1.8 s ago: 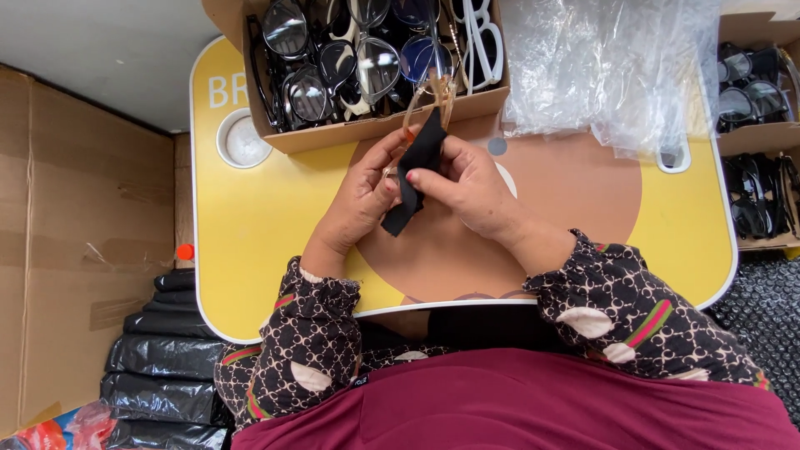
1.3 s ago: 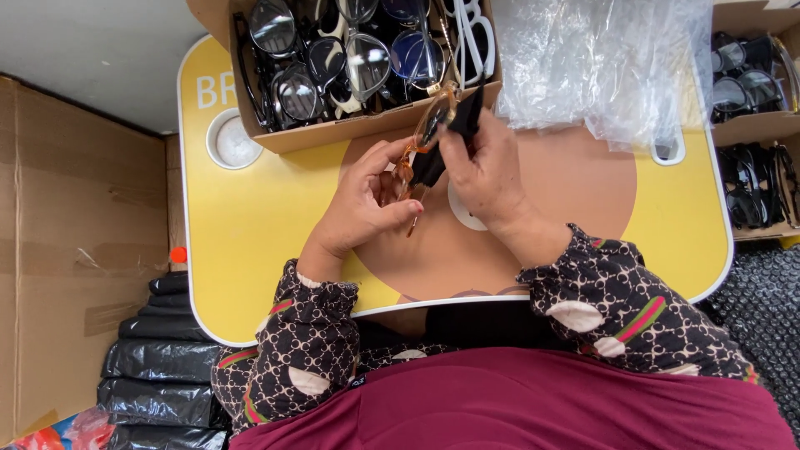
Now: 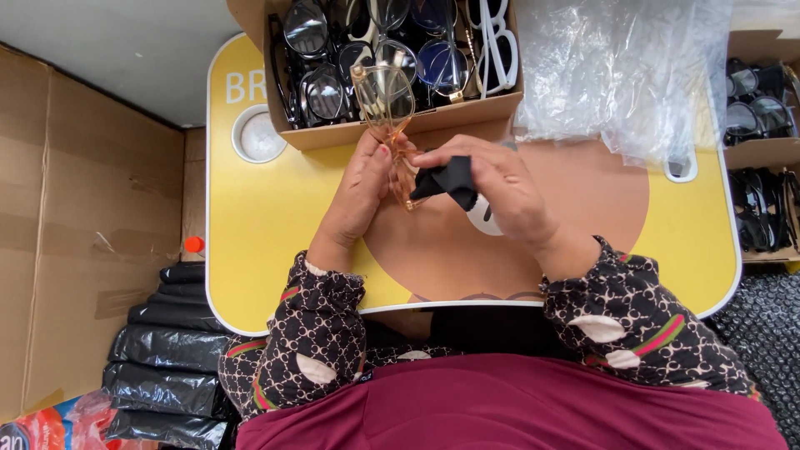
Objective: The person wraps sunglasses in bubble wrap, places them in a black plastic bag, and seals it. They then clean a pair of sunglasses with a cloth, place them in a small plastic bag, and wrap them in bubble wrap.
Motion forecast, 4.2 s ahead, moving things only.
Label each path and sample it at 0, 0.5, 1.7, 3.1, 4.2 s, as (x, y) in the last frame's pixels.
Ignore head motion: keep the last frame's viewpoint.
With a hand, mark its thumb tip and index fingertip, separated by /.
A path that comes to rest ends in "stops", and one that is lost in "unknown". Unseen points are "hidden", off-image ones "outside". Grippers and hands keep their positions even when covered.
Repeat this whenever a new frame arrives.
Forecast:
amber clear-framed glasses: (394, 135) (382, 129) (354, 120) (414, 153) (409, 146)
black cleaning cloth: (448, 181) (419, 183) (406, 189) (414, 155) (409, 159)
left hand: (385, 144)/(404, 133) (383, 142)/(390, 132) (354, 131)/(361, 123) (411, 168)/(425, 145) (405, 170)/(411, 150)
right hand: (460, 168)/(431, 148) (432, 179)/(410, 158) (426, 210)/(404, 161) (418, 223)/(410, 133) (417, 231)/(400, 145)

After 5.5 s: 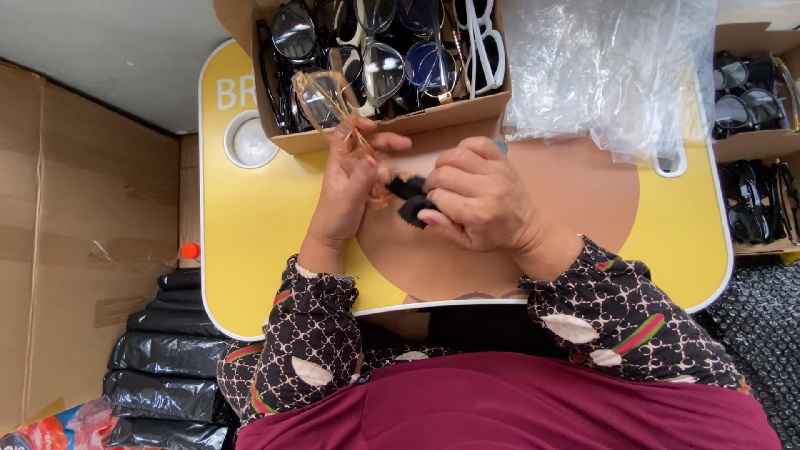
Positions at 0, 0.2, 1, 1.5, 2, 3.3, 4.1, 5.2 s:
amber clear-framed glasses: (350, 131) (373, 144) (462, 185) (476, 200) (438, 217) (453, 191) (439, 172) (436, 186)
black cleaning cloth: (412, 200) (437, 189) (452, 212) stops
small clear zip bag: hidden hidden hidden hidden (466, 126) (334, 211) (327, 212) (336, 218)
left hand: (372, 157)/(371, 126) (403, 179)/(397, 125) (440, 217)/(443, 166) (432, 202)/(429, 173) (384, 181)/(398, 142) (375, 215)/(344, 165) (383, 213)/(361, 165) (389, 224)/(369, 177)
right hand: (421, 222)/(436, 204) (428, 187)/(457, 175) (533, 86)/(565, 55) (568, 78)/(556, 60) (470, 172)/(476, 177) (469, 191)/(468, 175) (462, 171)/(455, 159) (461, 186)/(450, 170)

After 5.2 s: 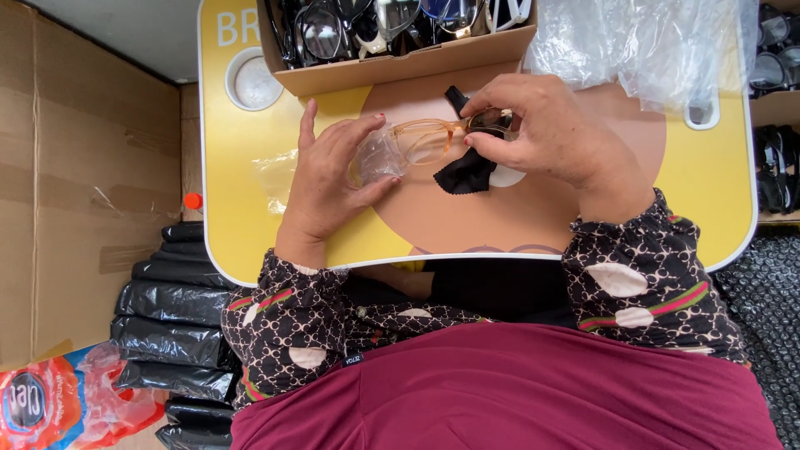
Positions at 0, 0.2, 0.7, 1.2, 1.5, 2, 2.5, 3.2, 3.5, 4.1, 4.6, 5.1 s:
amber clear-framed glasses: (450, 134) (447, 134) (440, 140) (435, 152) (437, 149) (449, 152) (451, 113) (425, 176) (436, 169) (404, 164) (455, 204) (452, 207)
black cleaning cloth: (465, 162) (465, 162) (465, 162) (465, 162) (465, 162) (465, 162) (465, 162) (465, 162) (465, 162) (514, 152) hidden hidden
small clear zip bag: (344, 166) (344, 167) (344, 167) (349, 175) (352, 178) (389, 196) (390, 174) (427, 165) (437, 160) (408, 146) (452, 195) (455, 189)
left hand: (399, 175)/(380, 122) (399, 175)/(379, 124) (400, 179)/(383, 126) (423, 179)/(411, 132) (430, 195)/(409, 123) (430, 188)/(436, 142) (429, 151)/(429, 92) (457, 113)/(448, 59) (431, 91)/(431, 71) (384, 73)/(339, 41) (419, 144)/(389, 108) (423, 154)/(390, 137)
right hand: (477, 135)/(465, 118) (471, 137)/(463, 121) (464, 144)/(456, 121) (454, 150)/(450, 132) (448, 156)/(449, 127) (447, 167)/(446, 140) (472, 110)/(481, 51) (452, 142)/(446, 110) (469, 106)/(478, 101) (496, 137)/(502, 121) (496, 136)/(487, 145) (476, 168)/(483, 165)

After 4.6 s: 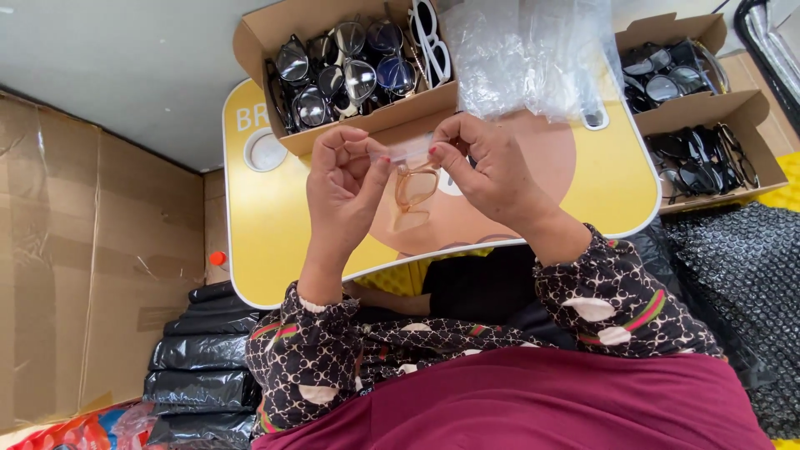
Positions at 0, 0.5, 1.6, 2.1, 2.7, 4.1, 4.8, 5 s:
amber clear-framed glasses: (414, 190) (407, 185) (428, 182) (437, 181) (437, 181) (397, 192) (485, 127) (393, 185)
small clear zip bag: (411, 185) (407, 174) (426, 183) (436, 180) (436, 180) (395, 194) (471, 125) (383, 187)
black bubble wrap sheet: hidden hidden outside outside outside (356, 261) (394, 229) (394, 234)
left hand: (386, 158)/(361, 136) (386, 160)/(363, 152) (421, 210)/(422, 154) (688, 265)/(718, 240) (746, 299)/(741, 253) (268, 231)/(265, 214) (350, 168)/(344, 168) (341, 171)/(338, 173)
right hand: (436, 144)/(433, 152) (423, 162)/(427, 160) (454, 167)/(451, 148) (683, 249)/(709, 231) outside (419, 198)/(405, 162) (493, 145)/(491, 96) (409, 194)/(393, 156)

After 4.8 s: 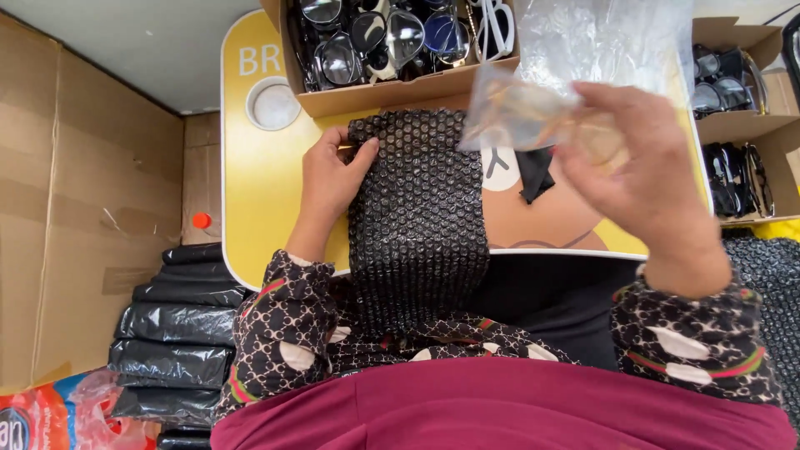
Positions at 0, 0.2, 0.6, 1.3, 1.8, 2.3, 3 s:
amber clear-framed glasses: (556, 122) (434, 174) (390, 184) (386, 183) (400, 178) hidden hidden
small clear zip bag: (538, 117) (422, 174) (385, 186) (383, 183) (398, 179) (408, 190) hidden
left hand: (374, 142)/(365, 141) (361, 143)/(356, 145) (342, 140)/(342, 125) (342, 141)/(348, 132) (367, 179)/(354, 148) (361, 194)/(360, 192) (370, 194)/(365, 166)
right hand: (561, 146)/(576, 88) (450, 187)/(440, 140) (410, 195)/(400, 159) (397, 198)/(397, 160) (435, 170)/(433, 86) (451, 157)/(449, 168) (447, 165)/(448, 154)

